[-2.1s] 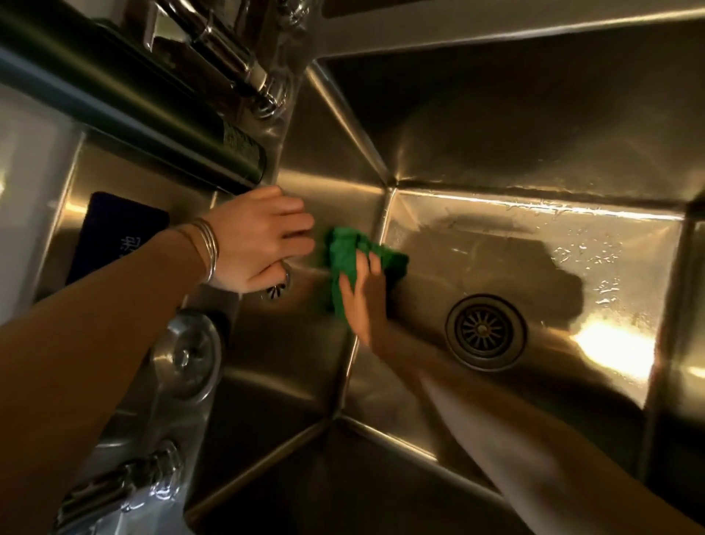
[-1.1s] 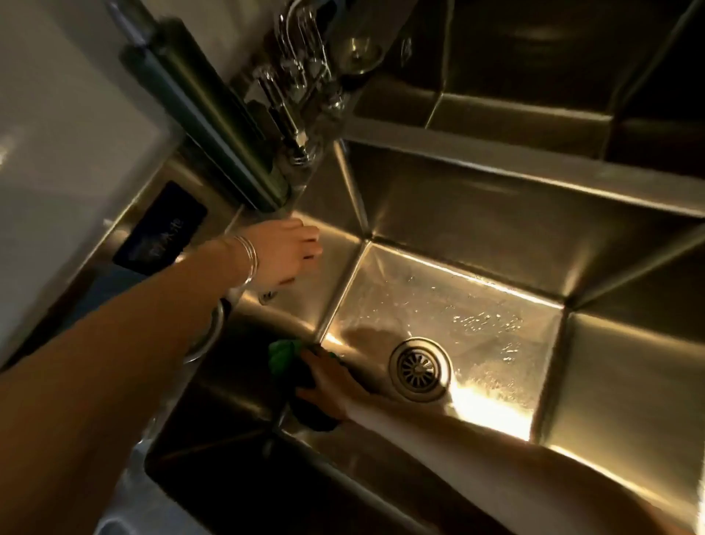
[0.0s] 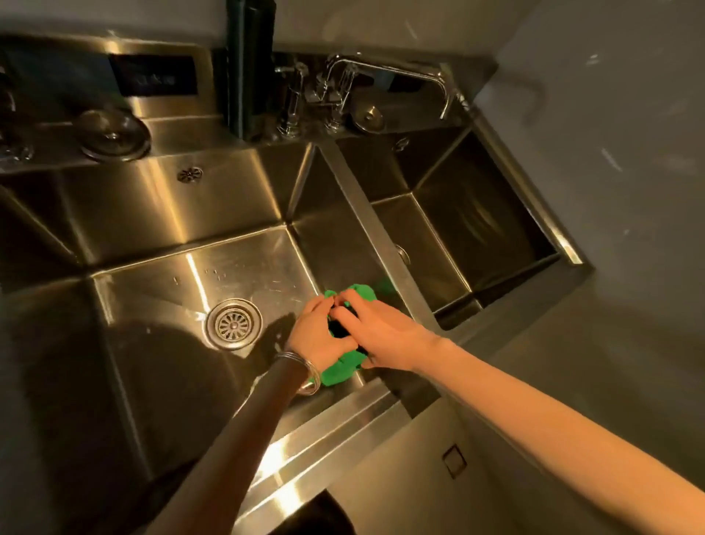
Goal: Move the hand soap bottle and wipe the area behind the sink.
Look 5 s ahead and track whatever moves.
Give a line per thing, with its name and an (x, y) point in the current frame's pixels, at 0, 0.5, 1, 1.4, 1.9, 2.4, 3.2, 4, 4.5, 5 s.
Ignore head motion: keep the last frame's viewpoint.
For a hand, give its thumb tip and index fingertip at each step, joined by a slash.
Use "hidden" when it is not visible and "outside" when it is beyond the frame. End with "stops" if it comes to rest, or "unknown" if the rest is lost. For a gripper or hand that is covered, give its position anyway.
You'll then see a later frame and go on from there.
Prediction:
green cleaning rag: (344, 336) (397, 356) (352, 318) (350, 293) (350, 295) (305, 261) (316, 219) (309, 215) (294, 229) (299, 260)
left hand: (357, 337)/(338, 294) (414, 344)/(397, 337) (351, 314)/(349, 316) (358, 270)/(342, 296) (351, 277)/(339, 295) (317, 264)/(308, 266) (327, 222)/(309, 215) (311, 197)/(296, 204) (299, 224)/(286, 221) (312, 264)/(299, 261)
right hand: (361, 359)/(336, 314) (395, 341)/(381, 323) (330, 261)/(326, 257) (331, 260)/(325, 259) (333, 257)/(329, 258) (335, 256)/(330, 260) (340, 254)/(340, 260) stops

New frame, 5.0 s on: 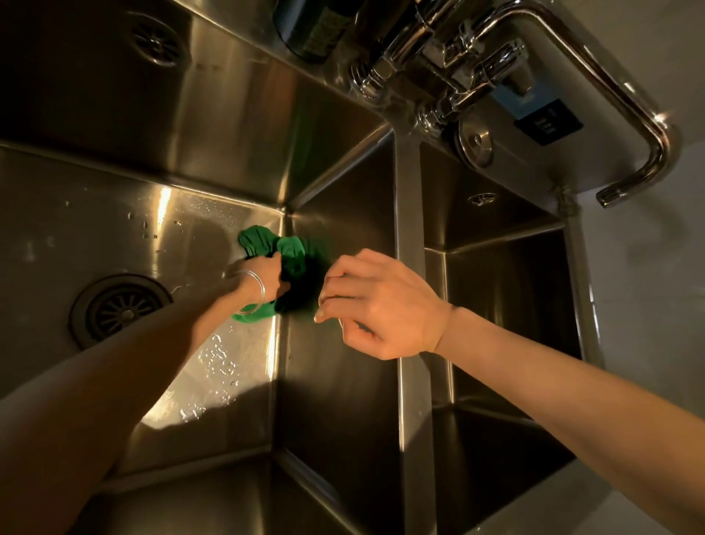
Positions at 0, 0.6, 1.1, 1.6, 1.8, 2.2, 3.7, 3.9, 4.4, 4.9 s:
green cleaning rag: (275, 265) (257, 397) (191, 432) (197, 385) (223, 368) (210, 246) (68, 204) (66, 194) (180, 253) (60, 253)
left hand: (288, 281)/(274, 265) (224, 432)/(259, 411) (102, 441)/(169, 385) (107, 369)/(155, 320) (100, 358)/(144, 306) (107, 318)/(133, 260) (108, 260)/(60, 201) (137, 239)/(77, 183) (233, 264)/(216, 212) (138, 264)/(101, 229)
right hand: (341, 313)/(325, 315) (343, 319)/(329, 321) (314, 328)/(298, 296) (124, 416)/(228, 368) (137, 402)/(216, 355) (177, 284)/(216, 230) (167, 244)/(113, 175) (185, 235)/(112, 169) (200, 226)/(123, 174) (217, 205)/(140, 148)

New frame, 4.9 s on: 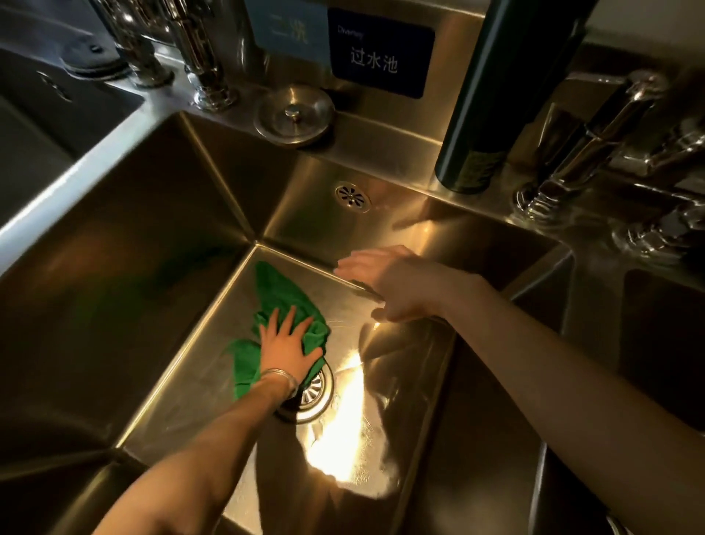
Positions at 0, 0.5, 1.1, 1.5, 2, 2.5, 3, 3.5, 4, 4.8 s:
green cleaning rag: (281, 325) (281, 320) (207, 431) (302, 472) (358, 445) (312, 449) (359, 438) (319, 512) (159, 402) (63, 479)
left hand: (322, 346)/(311, 313) (308, 349)/(303, 311) (251, 482)/(245, 415) (339, 529)/(340, 476) (370, 506)/(391, 448) (277, 521)/(318, 485) (345, 486)/(383, 458) outside (126, 460)/(145, 449) (107, 427)/(168, 369)
right hand: (368, 310)/(327, 262) (365, 394)/(329, 333) outside/(262, 455) outside/(318, 464) outside outside outside outside outside outside

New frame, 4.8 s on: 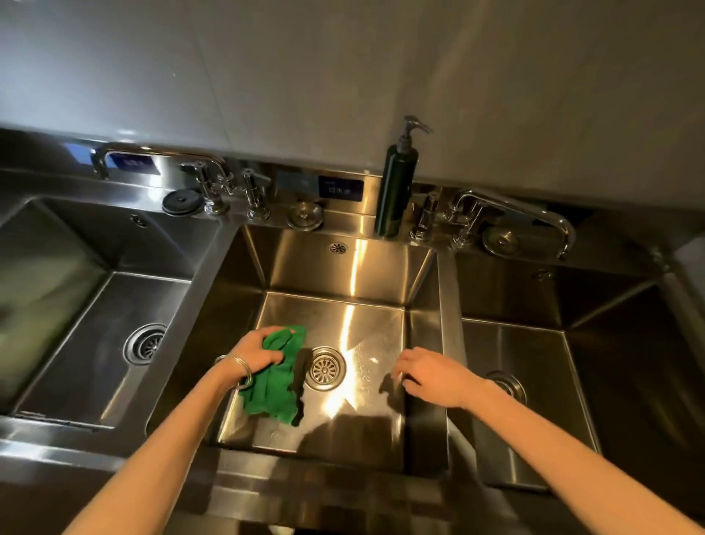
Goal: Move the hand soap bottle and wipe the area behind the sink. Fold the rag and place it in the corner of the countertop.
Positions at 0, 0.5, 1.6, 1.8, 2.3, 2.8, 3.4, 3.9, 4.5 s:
green cleaning rag: (275, 375) (312, 326) (354, 310) (354, 315) (357, 315) (350, 314) (351, 303) (342, 298) (333, 265)
left hand: (277, 361)/(291, 334) (306, 320)/(343, 271) (347, 290)/(340, 282) (348, 280)/(337, 290) (346, 301)/(317, 270) (374, 258)/(354, 243) (319, 185)/(324, 186) (373, 199)/(361, 209) (292, 175)/(290, 191)
right hand: (402, 379)/(390, 373) (355, 304)/(371, 251) (389, 300)/(374, 252) (391, 278)/(392, 245) (343, 257)/(352, 243) (356, 240)/(355, 227) (345, 260)/(351, 242) (356, 231)/(364, 215) (374, 241)/(380, 252)

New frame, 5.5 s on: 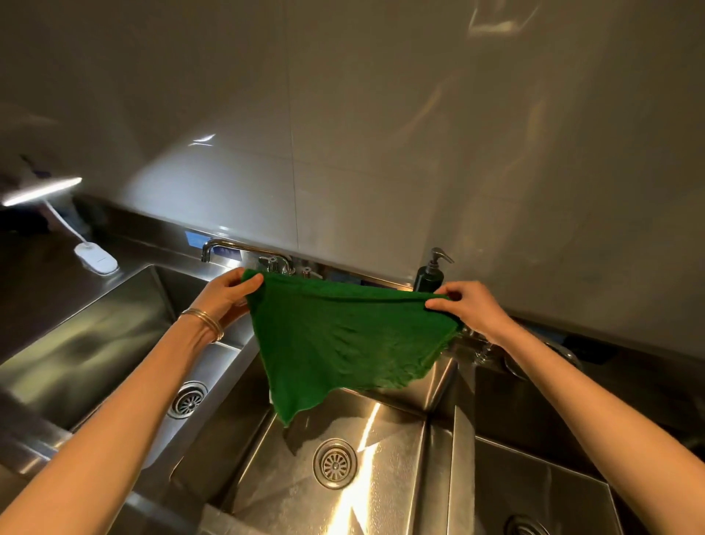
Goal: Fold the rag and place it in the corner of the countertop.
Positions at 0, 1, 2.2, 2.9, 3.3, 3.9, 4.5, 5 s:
green cleaning rag: (344, 333) (362, 355) (373, 372) (397, 363) (368, 359) (359, 364) (251, 339) (147, 352)
left hand: (263, 281)/(265, 281) (289, 309)/(285, 306) (356, 306)/(365, 296) (357, 332)/(357, 321) (361, 307)/(363, 305) (306, 334)/(285, 313) (216, 287)/(210, 277) (120, 337)/(115, 322)
right hand: (425, 301)/(426, 304) (441, 302)/(439, 313) (391, 336)/(382, 320) (436, 314)/(423, 307) (426, 298)/(416, 296) (403, 297)/(403, 295) (303, 286)/(294, 279) (202, 344)/(194, 333)

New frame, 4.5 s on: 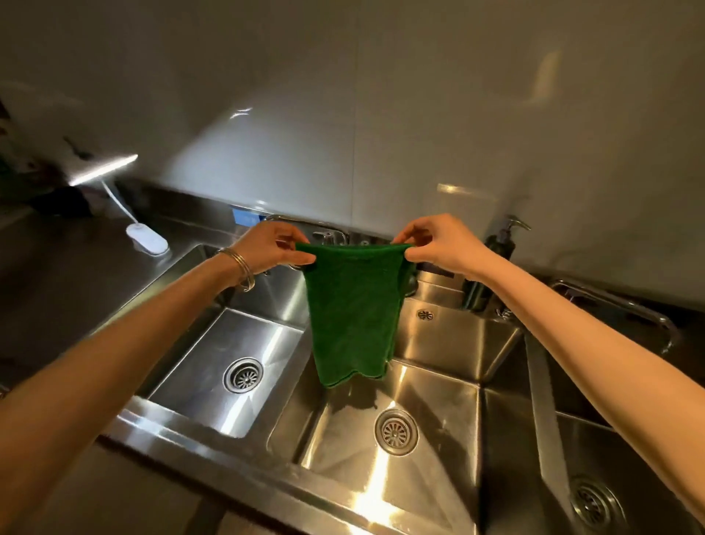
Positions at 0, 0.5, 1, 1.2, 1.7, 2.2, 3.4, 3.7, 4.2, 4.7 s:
green cleaning rag: (354, 309) (258, 323) (197, 461) (192, 493) (249, 444) (260, 447) (256, 434) (260, 417) (229, 422) (232, 462)
left hand: (313, 258)/(310, 248) (226, 309)/(223, 294) (145, 491)/(139, 473) (143, 511)/(141, 499) (233, 392)/(226, 390) (245, 406)/(271, 390) (233, 397)/(249, 380) (247, 376)/(247, 367) (187, 434)/(203, 425) (185, 504)/(196, 484)
right hand: (405, 254)/(394, 247) (313, 315)/(304, 303) (243, 501)/(235, 482) outside/(234, 521) (294, 408)/(295, 395) (289, 414)/(294, 399) (291, 399)/(298, 393) (295, 390)/(300, 386) (255, 447)/(256, 428) (239, 530)/(244, 495)

